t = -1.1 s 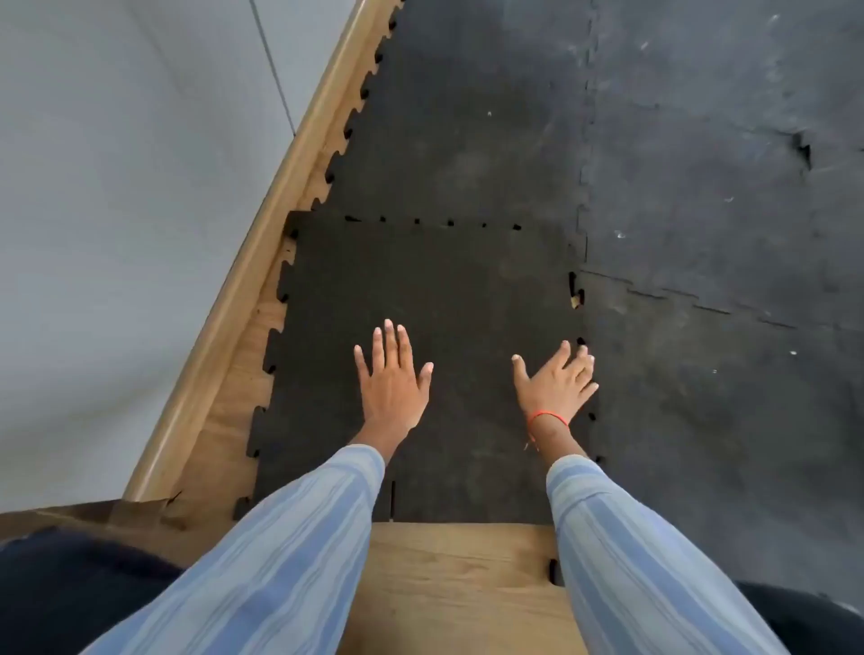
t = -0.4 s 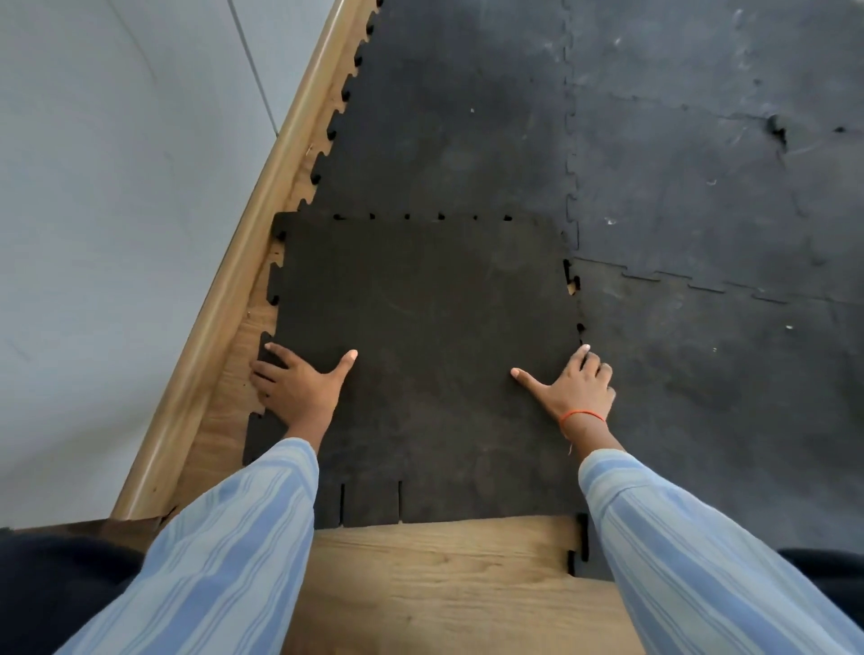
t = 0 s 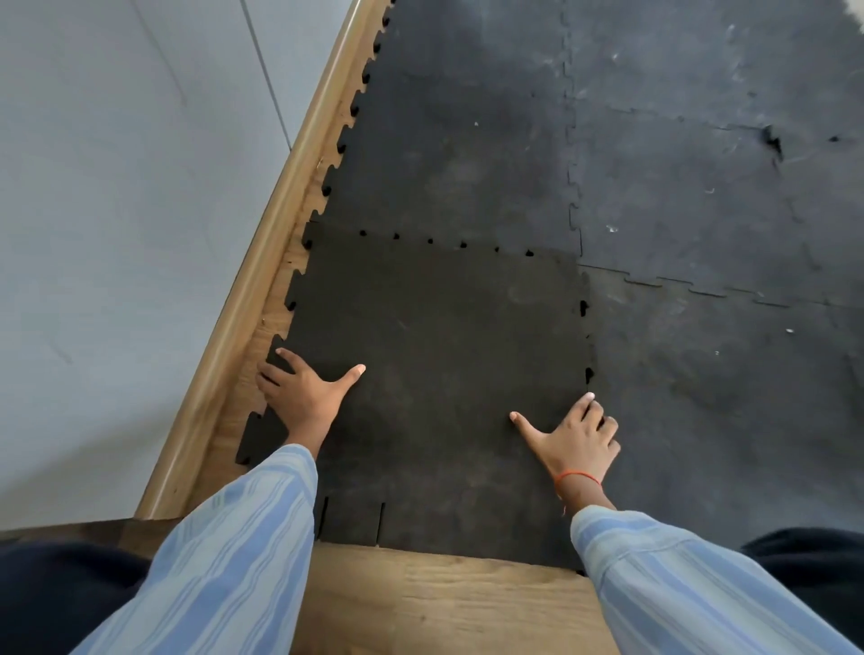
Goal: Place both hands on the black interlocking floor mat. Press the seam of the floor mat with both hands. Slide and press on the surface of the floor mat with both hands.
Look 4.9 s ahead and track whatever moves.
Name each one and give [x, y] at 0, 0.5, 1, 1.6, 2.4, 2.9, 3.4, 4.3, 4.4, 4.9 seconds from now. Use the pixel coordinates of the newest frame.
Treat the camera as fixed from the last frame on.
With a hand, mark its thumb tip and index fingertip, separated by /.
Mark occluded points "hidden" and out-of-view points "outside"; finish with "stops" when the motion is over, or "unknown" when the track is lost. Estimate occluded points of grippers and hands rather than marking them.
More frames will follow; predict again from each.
left hand: [360, 366]/[277, 350] [352, 361]/[271, 348] [353, 359]/[271, 346] [354, 359]/[272, 347] [434, 379]/[380, 352] [433, 377]/[379, 350] [456, 344]/[419, 304] [468, 319]/[448, 256] [453, 314]/[432, 249] [427, 310]/[401, 246]
right hand: [515, 415]/[594, 397] [506, 419]/[587, 408] [509, 419]/[581, 409] [507, 398]/[576, 377] [538, 418]/[601, 416] [516, 376]/[576, 359] [531, 318]/[572, 294] [517, 284]/[529, 259] [489, 277]/[493, 250] [454, 286]/[474, 258]

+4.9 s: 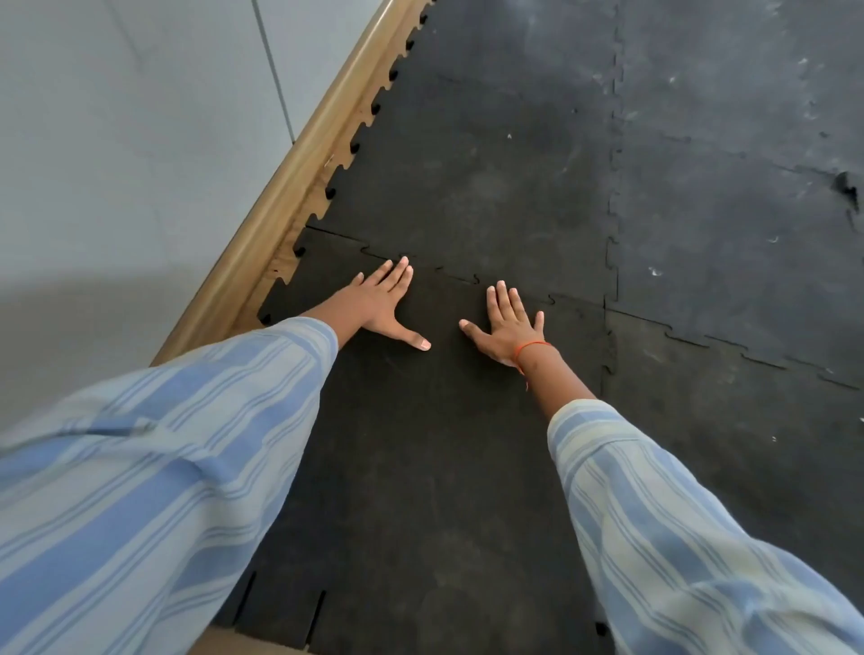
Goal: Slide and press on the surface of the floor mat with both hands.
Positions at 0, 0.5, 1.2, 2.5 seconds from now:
left hand: [427, 346]/[406, 265] [424, 334]/[381, 255] [451, 438]/[419, 381] [445, 488]/[409, 438]
right hand: [462, 321]/[490, 289] [529, 340]/[570, 313] [545, 491]/[590, 464] [537, 559]/[593, 532]

